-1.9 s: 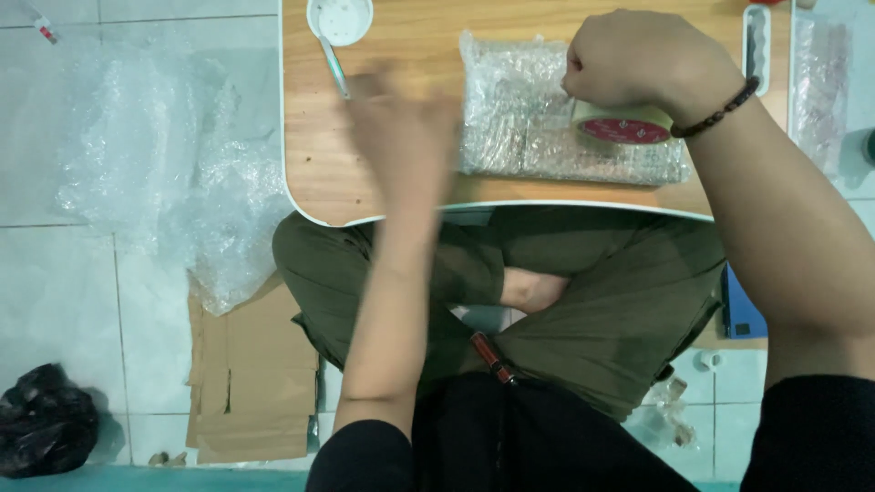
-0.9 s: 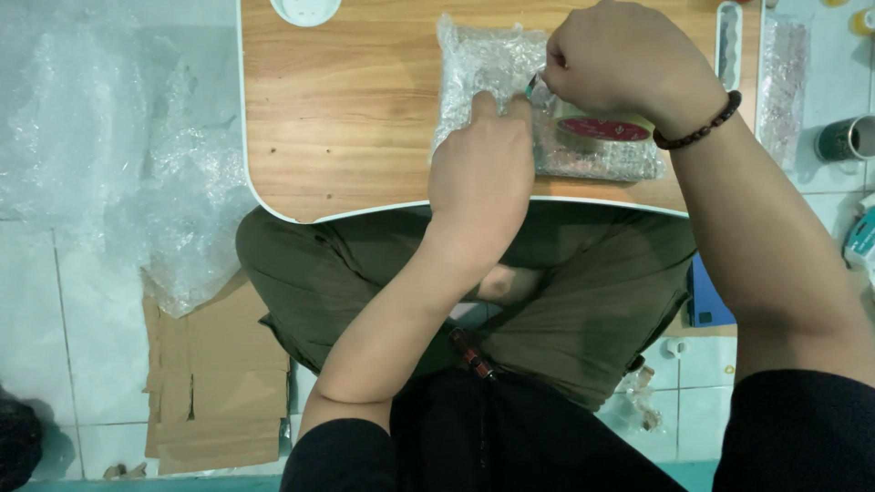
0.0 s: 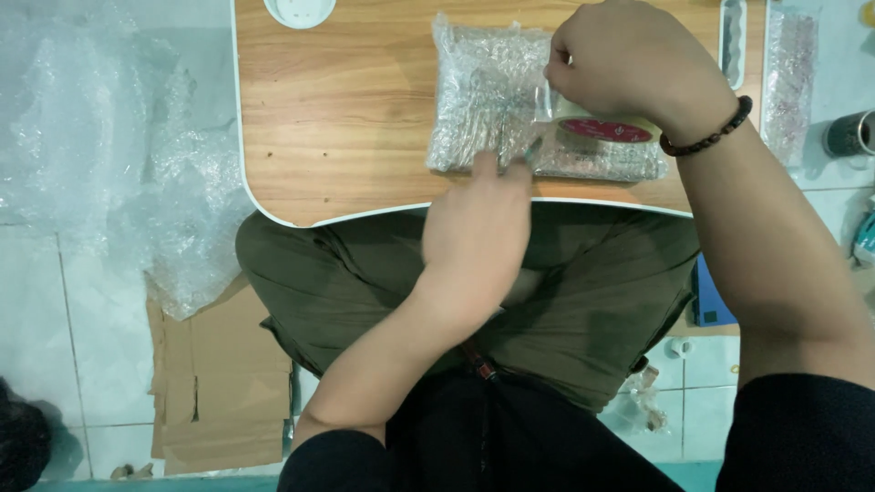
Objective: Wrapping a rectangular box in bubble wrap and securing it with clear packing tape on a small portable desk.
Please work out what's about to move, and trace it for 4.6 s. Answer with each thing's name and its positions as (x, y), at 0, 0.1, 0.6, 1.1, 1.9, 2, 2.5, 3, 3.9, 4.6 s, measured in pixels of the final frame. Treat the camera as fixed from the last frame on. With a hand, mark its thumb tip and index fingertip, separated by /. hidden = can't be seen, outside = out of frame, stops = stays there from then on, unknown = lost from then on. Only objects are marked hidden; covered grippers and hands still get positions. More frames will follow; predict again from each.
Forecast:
bubble-wrapped rectangular box: (547, 104) (547, 104) (547, 104) (545, 116) (546, 115) (549, 115) (536, 117) (532, 121) (553, 119) (523, 94)
clear packing tape roll with red core: (606, 124) (615, 127) (752, 102) (774, 99) stops
teal utility knife: (529, 153) (510, 159) (354, 113) stops
left hand: (501, 196)/(503, 181) (486, 275)/(489, 162) (400, 121)/(381, 76) (510, 137)/(478, 71) (545, 169)/(514, 108) (546, 174)/(522, 111) (498, 148)/(526, 98) (449, 244)/(462, 232) (456, 67)/(452, 16) (481, 106)/(470, 25)
right hand: (567, 64)/(582, 71) (564, 65)/(582, 68) (731, 118)/(761, 78) (700, 136)/(698, 97) (675, 156)/(665, 139) (619, 165)/(627, 116) (542, 229)/(568, 163) (562, 254)/(601, 206) (594, 210)/(653, 150) (573, 83)/(590, 29)

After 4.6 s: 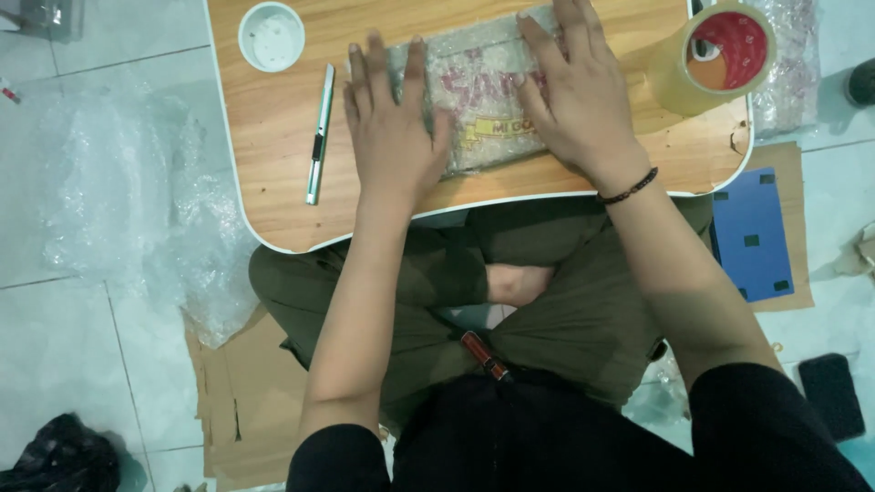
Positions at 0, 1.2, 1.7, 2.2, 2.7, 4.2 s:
clear bubble wrap sheet: (216, 253) (216, 253) (216, 253) (208, 252) (225, 241) (210, 288)
left hand: (442, 112)/(415, 41) (433, 85)/(419, 37) (469, 158)/(448, 112) (246, 292)/(225, 279) (207, 253)/(212, 252) (183, 351)/(175, 346)
right hand: (520, 75)/(525, 21) (542, 86)/(541, 31) (541, 87)/(539, 38) (541, 79)/(536, 32) (544, 84)/(538, 38) (546, 65)/(532, 27)

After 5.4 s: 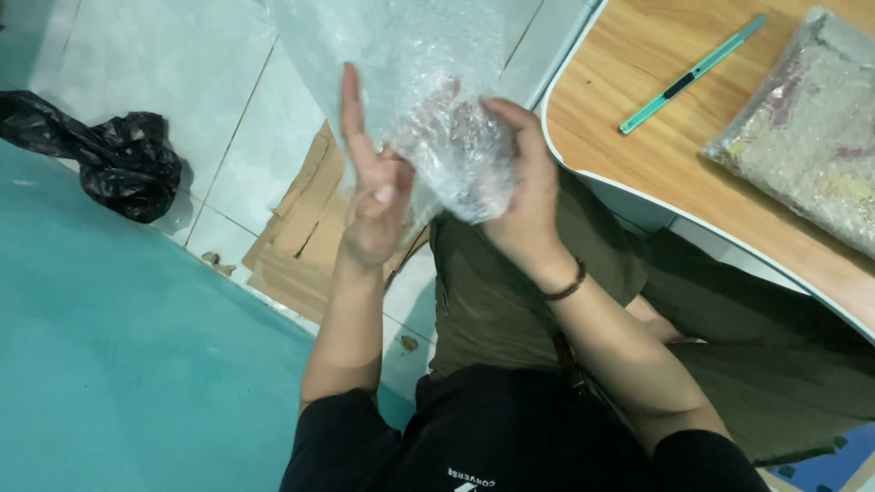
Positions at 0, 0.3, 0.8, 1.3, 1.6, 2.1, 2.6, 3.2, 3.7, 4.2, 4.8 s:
bubble-wrapped rectangular box: (820, 130) (820, 130) (820, 130) (820, 130) (820, 130) (820, 130) outside outside hidden hidden outside
clear bubble wrap sheet: (431, 116) (449, 150) (594, 170) (831, 208) outside (789, 134) (674, 150) (660, 180) outside outside (821, 176)
left hand: (404, 194)/(348, 74) (375, 117)/(271, 94) (361, 130)/(337, 97) (674, 224)/(697, 241) (792, 56)/outside (646, 54)/outside (532, 72)/(535, 44) (522, 79)/(537, 57) (833, 77)/(862, 48) (763, 67)/(706, 34) (700, 131)/(654, 82)
right hand: (456, 170)/(486, 103) (529, 147)/(520, 119) (733, 193)/(730, 133) unknown

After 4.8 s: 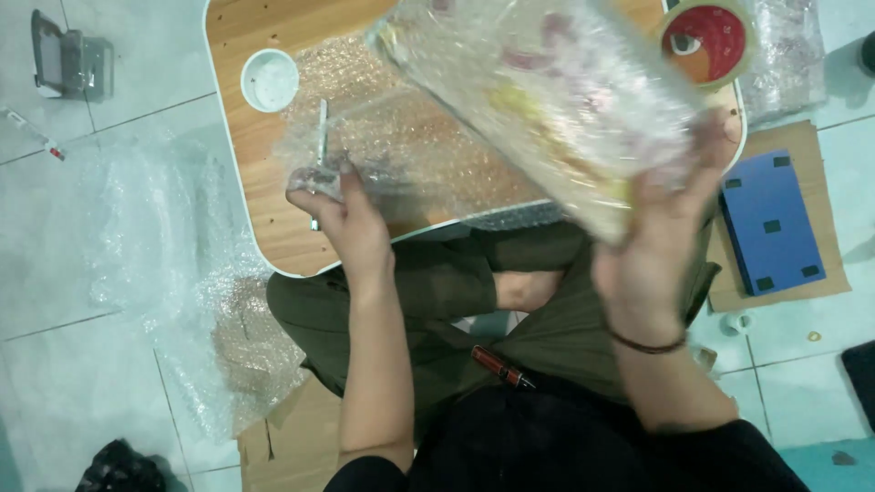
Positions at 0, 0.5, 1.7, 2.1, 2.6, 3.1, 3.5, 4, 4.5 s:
bubble-wrapped rectangular box: (547, 96) (491, 94) (460, 87) (458, 82) (463, 81) (461, 74) (461, 76) (460, 73) (401, 18)
clear bubble wrap sheet: (431, 130) (438, 134) (437, 90) stops
left hand: (346, 172)/(296, 172) (321, 230)/(246, 195) (423, 133)/(406, 98) (426, 127)/(395, 95) (429, 126)/(398, 84) (395, 107)/(390, 73) (438, 116)/(391, 97) (437, 117)/(401, 95) (420, 95)/outside
right hand: (649, 166)/(735, 121) (488, 200)/(537, 183) (553, 107)/(553, 51) (543, 92)/(547, 31) (545, 85)/(559, 30) (546, 86)/(550, 40) (548, 87)/(555, 35) stops

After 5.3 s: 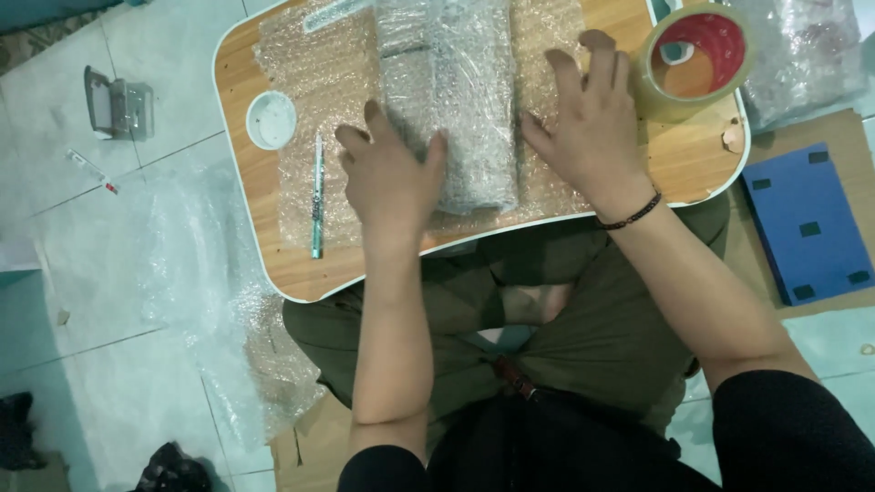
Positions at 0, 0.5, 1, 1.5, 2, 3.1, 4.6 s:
bubble-wrapped rectangular box: (448, 98) (438, 99) (426, 107) (434, 108) (438, 112) (444, 118) (431, 115)
clear bubble wrap sheet: (431, 118) (431, 118) (409, 124) (389, 133) (393, 132) (391, 129) (376, 139)
left hand: (443, 135)/(376, 105) (417, 137)/(381, 122) (405, 143)/(384, 131) (427, 142)/(374, 120) (430, 144)/(378, 117) (373, 163)/(342, 140) (456, 226)/(442, 156)
right hand: (533, 113)/(551, 53) (554, 95)/(556, 39) (554, 94)/(571, 21) (516, 96)/(528, 9) (536, 60)/(531, 54) (425, 72)/outside (489, 244)/(507, 168)

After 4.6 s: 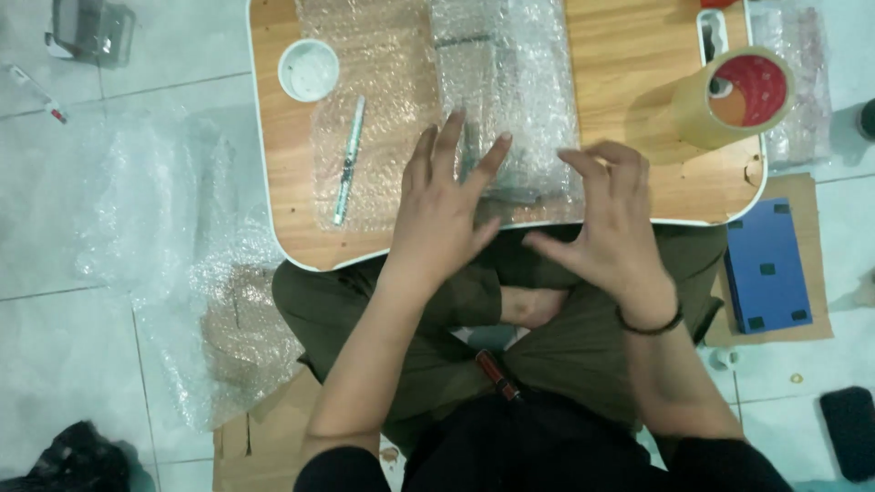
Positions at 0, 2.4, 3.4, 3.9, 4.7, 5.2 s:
left hand: (493, 209)/(504, 135) (561, 127)/(572, 90) (724, 23)/outside unknown

